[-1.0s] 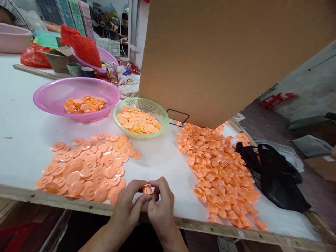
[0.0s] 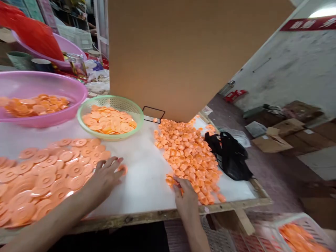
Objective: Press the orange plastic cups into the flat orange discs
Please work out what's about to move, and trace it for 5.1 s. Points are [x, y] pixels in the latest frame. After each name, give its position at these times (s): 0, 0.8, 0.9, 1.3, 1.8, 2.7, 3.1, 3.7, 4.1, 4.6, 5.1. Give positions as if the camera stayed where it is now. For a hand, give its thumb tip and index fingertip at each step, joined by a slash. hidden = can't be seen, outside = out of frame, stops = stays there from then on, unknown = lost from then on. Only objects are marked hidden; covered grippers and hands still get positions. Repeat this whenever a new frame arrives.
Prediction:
flat orange disc: [122, 169] [135, 192] [134, 189] [133, 189] [130, 188] hidden hidden hidden hidden hidden hidden
orange plastic cup: hidden [165, 188] [165, 189] [152, 188] [134, 189] [137, 176] [150, 150] stops
flat orange disc: hidden hidden hidden hidden hidden hidden [128, 176] [135, 178] [131, 177] hidden hidden
orange plastic cup: hidden hidden hidden hidden hidden hidden [165, 180] [144, 178] [134, 177] [133, 171] [138, 165]
left hand: [117, 176]/[127, 172] [133, 194]/[135, 193] [131, 191]/[134, 189] [131, 193]/[133, 190] [130, 190]/[134, 188] [113, 166]/[118, 167] [120, 185]/[128, 183] [128, 177]/[132, 180] [129, 178]/[134, 179] [130, 173]/[129, 178] [127, 170]/[130, 166]
right hand: [177, 183]/[174, 178] [165, 181]/[163, 181] [167, 182]/[162, 180] [156, 186]/[151, 186] [138, 187]/[136, 191] [141, 173]/[138, 176] [167, 178]/[165, 172] [148, 175]/[142, 172] [138, 175]/[137, 177] [135, 174]/[134, 177] [169, 170]/[167, 170]

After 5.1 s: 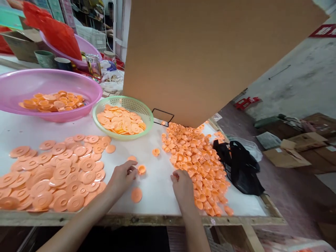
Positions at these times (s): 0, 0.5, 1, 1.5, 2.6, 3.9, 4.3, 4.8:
flat orange disc: [136, 195] [136, 192] [136, 190] [137, 187] [141, 181] hidden hidden hidden
left hand: [134, 170]/[136, 166] [135, 194]/[138, 190] [136, 185]/[139, 183] [136, 184]/[137, 186] [144, 184]/[144, 184] outside/[23, 70] [103, 151]/[102, 139] [100, 198]/[110, 168]
right hand: [174, 174]/[173, 174] [147, 190]/[142, 193] [141, 193]/[138, 199] [141, 190]/[138, 198] [144, 184]/[141, 183] [147, 181]/[142, 176] [161, 174]/[156, 170] [158, 175]/[153, 165]

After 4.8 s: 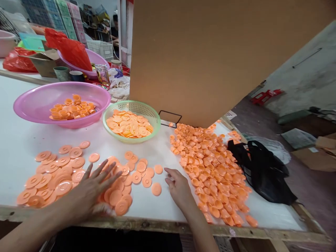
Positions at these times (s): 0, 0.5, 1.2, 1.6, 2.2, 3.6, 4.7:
left hand: [112, 200]/[120, 171] [141, 193]/[149, 181] [133, 169]/[137, 171] [133, 173]/[133, 170] [132, 167]/[137, 164] [120, 176]/[119, 182] [121, 169]/[123, 173]
right hand: [168, 178]/[162, 169] [159, 193]/[157, 186] [165, 172]/[163, 163] [162, 155]/[162, 148] [162, 167]/[158, 160] [135, 181]/[130, 184] [151, 179]/[146, 178]

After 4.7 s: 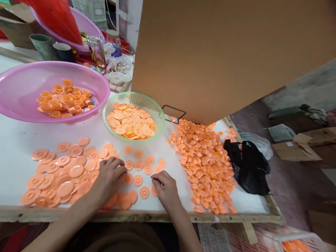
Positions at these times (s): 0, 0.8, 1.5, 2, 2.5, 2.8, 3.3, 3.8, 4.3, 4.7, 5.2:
orange plastic cup: hidden hidden hidden hidden hidden [176, 168] [166, 166] [166, 164] [162, 147] stops
orange plastic cup: hidden hidden hidden hidden hidden hidden hidden hidden [176, 156] [162, 162] [164, 164]
flat orange disc: hidden hidden hidden hidden hidden hidden hidden hidden [152, 161] [159, 161] [161, 163]
left hand: [125, 170]/[127, 174] [117, 195]/[118, 201] [124, 196]/[127, 199] [146, 176]/[156, 177] [160, 168]/[166, 168] [161, 163]/[163, 165] [162, 163]/[164, 168] [163, 164]/[166, 168] [150, 156]/[152, 158] [157, 159]/[159, 162] [157, 160]/[160, 163]
right hand: [154, 180]/[149, 179] [140, 194]/[136, 189] [165, 191]/[162, 189] [167, 176]/[162, 172] [191, 168]/[188, 166] [181, 166]/[179, 167] [171, 166]/[170, 168] [170, 166]/[169, 168] [178, 155]/[175, 154] [165, 162]/[165, 163] [168, 163]/[166, 164]

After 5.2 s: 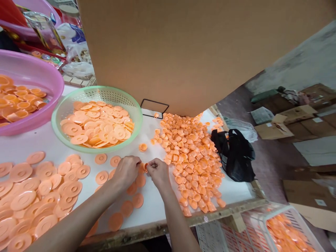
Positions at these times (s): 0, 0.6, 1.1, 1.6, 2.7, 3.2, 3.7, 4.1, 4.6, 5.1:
orange plastic cup: [146, 167] [147, 167] [144, 165] [145, 163] [146, 159] stops
orange plastic cup: hidden hidden hidden hidden hidden hidden [155, 189] [143, 187] [143, 181] [145, 186]
left hand: [137, 164]/[141, 168] [137, 165]/[142, 166] [141, 165]/[142, 167] [143, 160]/[142, 164] [143, 174]/[146, 175] [144, 168]/[145, 173] [134, 183]/[136, 185] [137, 183]/[138, 187] [138, 183]/[139, 188] [134, 189]/[138, 190]
right hand: [149, 167]/[148, 167] [149, 165]/[148, 167] [147, 165]/[147, 168] [159, 160]/[159, 160] [151, 174]/[151, 177] [164, 174]/[158, 171] [157, 182]/[156, 182] [147, 183]/[145, 187] [145, 183]/[142, 187] [178, 199]/[171, 194]

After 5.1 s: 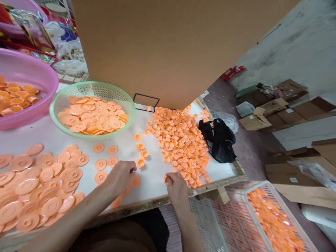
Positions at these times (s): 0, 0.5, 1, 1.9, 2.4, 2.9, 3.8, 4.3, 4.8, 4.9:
orange plastic cup: [167, 180] [155, 179] [145, 176] [140, 166] stops
flat orange disc: [135, 181] [142, 179] [142, 177] hidden hidden hidden hidden hidden hidden hidden
orange plastic cup: hidden hidden hidden hidden [153, 180] [142, 177] [131, 174] [131, 164] stops
flat orange disc: hidden hidden hidden [126, 189] [139, 181] [139, 177] hidden hidden hidden hidden
orange plastic cup: hidden hidden hidden hidden hidden hidden [171, 183] [133, 190] [136, 179] [137, 179]
flat orange disc: hidden hidden hidden hidden hidden hidden [126, 191] [126, 191] [133, 181] [135, 181]
left hand: [131, 171]/[135, 172] [138, 179]/[139, 180] [138, 177]/[142, 181] [129, 165]/[132, 164] [136, 179]/[139, 179] [138, 178]/[141, 180] [127, 172]/[131, 175] [118, 177]/[122, 177] [132, 180]/[134, 184] [133, 181]/[135, 184]
right hand: [171, 178]/[165, 174] [157, 177]/[155, 179] [147, 177]/[146, 181] [160, 160]/[159, 159] [155, 176]/[154, 178] [144, 178]/[143, 183] [177, 182]/[169, 176] [136, 186]/[133, 189] [141, 180]/[139, 184] [141, 180]/[139, 184]

